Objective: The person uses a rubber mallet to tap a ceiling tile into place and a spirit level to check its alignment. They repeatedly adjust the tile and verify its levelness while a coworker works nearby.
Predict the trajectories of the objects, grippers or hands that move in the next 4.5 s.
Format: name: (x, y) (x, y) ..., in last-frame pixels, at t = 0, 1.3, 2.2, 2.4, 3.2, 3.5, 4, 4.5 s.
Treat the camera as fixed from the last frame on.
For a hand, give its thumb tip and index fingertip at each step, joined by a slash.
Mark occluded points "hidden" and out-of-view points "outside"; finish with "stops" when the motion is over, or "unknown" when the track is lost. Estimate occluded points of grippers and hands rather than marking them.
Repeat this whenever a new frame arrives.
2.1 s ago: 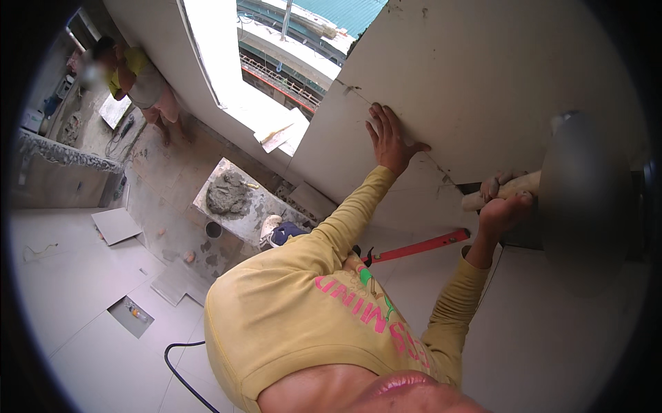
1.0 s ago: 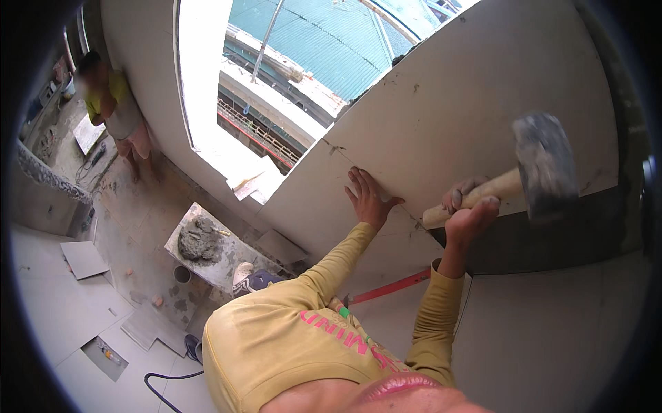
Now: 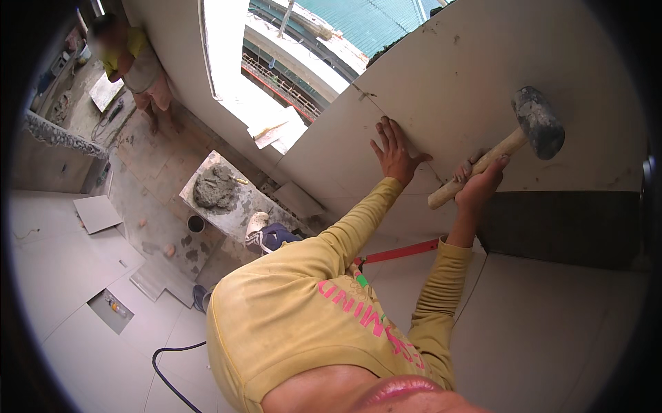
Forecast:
rubber mallet with wooden handle: (512, 142) (549, 220) (542, 206) (504, 245) (490, 214) (525, 172) (526, 212) (548, 140)
left hand: (430, 159)/(390, 122) (426, 163)/(386, 118) (420, 160)/(382, 117) (406, 143)/(371, 109) (450, 152)/(403, 105) (453, 148)/(404, 104) (458, 152)/(409, 106) (458, 151)/(409, 105)
right hand: (504, 156)/(478, 161) (530, 215)/(519, 213) (528, 205)/(516, 205) (497, 246)/(476, 238) (477, 226)/(463, 210) (514, 190)/(495, 179) (517, 183)/(499, 174) (542, 155)/(520, 162)

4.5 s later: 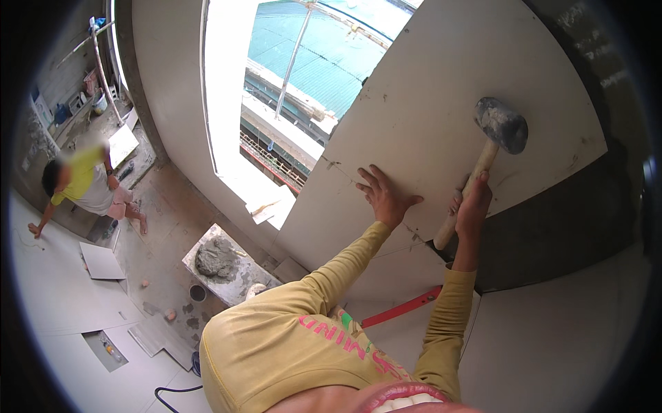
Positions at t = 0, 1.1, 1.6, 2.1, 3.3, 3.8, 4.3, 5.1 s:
rubber mallet with wooden handle: (487, 155) (482, 100) (553, 262) (553, 200) (502, 119) (529, 171) (560, 258) (543, 232)
left hand: (420, 198)/(369, 166) (415, 177)/(358, 159) (412, 190)/(358, 170) (409, 189)/(356, 168) (409, 170)/(354, 169) (410, 172)/(355, 164) (464, 202)/(460, 147) (448, 192)/(440, 135)
right hand: (483, 171)/(468, 186) (486, 119)/(465, 138) (539, 267)/(526, 225) (547, 215)/(519, 208) (503, 134)/(476, 152) (525, 184)/(492, 183) (553, 251)/(528, 216) (527, 246)/(503, 236)

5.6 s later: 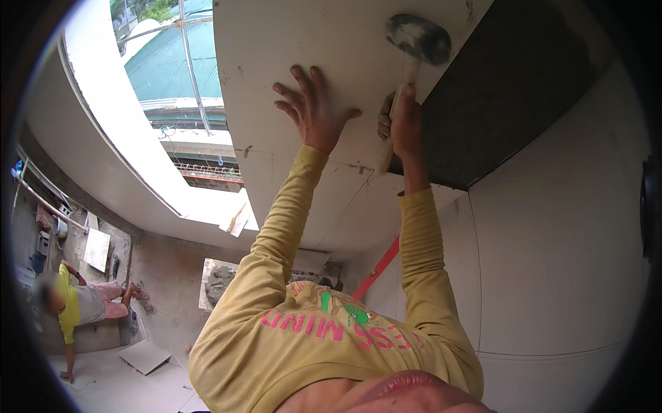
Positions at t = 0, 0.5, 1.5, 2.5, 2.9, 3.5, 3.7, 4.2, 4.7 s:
rubber mallet with wooden handle: (409, 74) (468, 162) (378, 100) (309, 71) (325, 70) (306, 2) (317, 9) outside (415, 35)
left hand: (359, 110)/(310, 68) (343, 122)/(292, 82) (322, 121)/(271, 90) (319, 129)/(271, 96) (316, 126)/(268, 95) (323, 94)/(263, 57) (323, 91)/(262, 56) (320, 87)/(261, 52) (348, 84)/(298, 31)
right hand: (436, 108)/(407, 115) (428, 143)/(396, 135) (381, 113)/(367, 130) (316, 102)/(314, 108) (320, 85)/(320, 106) (305, 30)/(308, 56) (297, 31)/(304, 49) (337, 25)/(328, 55) (404, 59)/(416, 71)

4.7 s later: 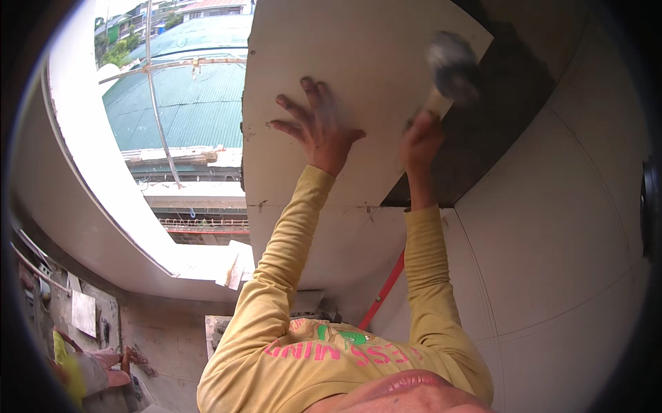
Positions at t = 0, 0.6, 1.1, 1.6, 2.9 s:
rubber mallet with wooden handle: (440, 100) (491, 135) (406, 173) (418, 151) (365, 134)
left hand: (362, 135)/(320, 86) (361, 131)/(318, 84) (332, 191)/(280, 183) (326, 198)/(272, 198) (328, 205)/(276, 205)
right hand: (438, 124)/(436, 127) (468, 125)/(449, 134) (408, 185)/(397, 203) (420, 166)/(397, 174) (370, 151)/(359, 161)

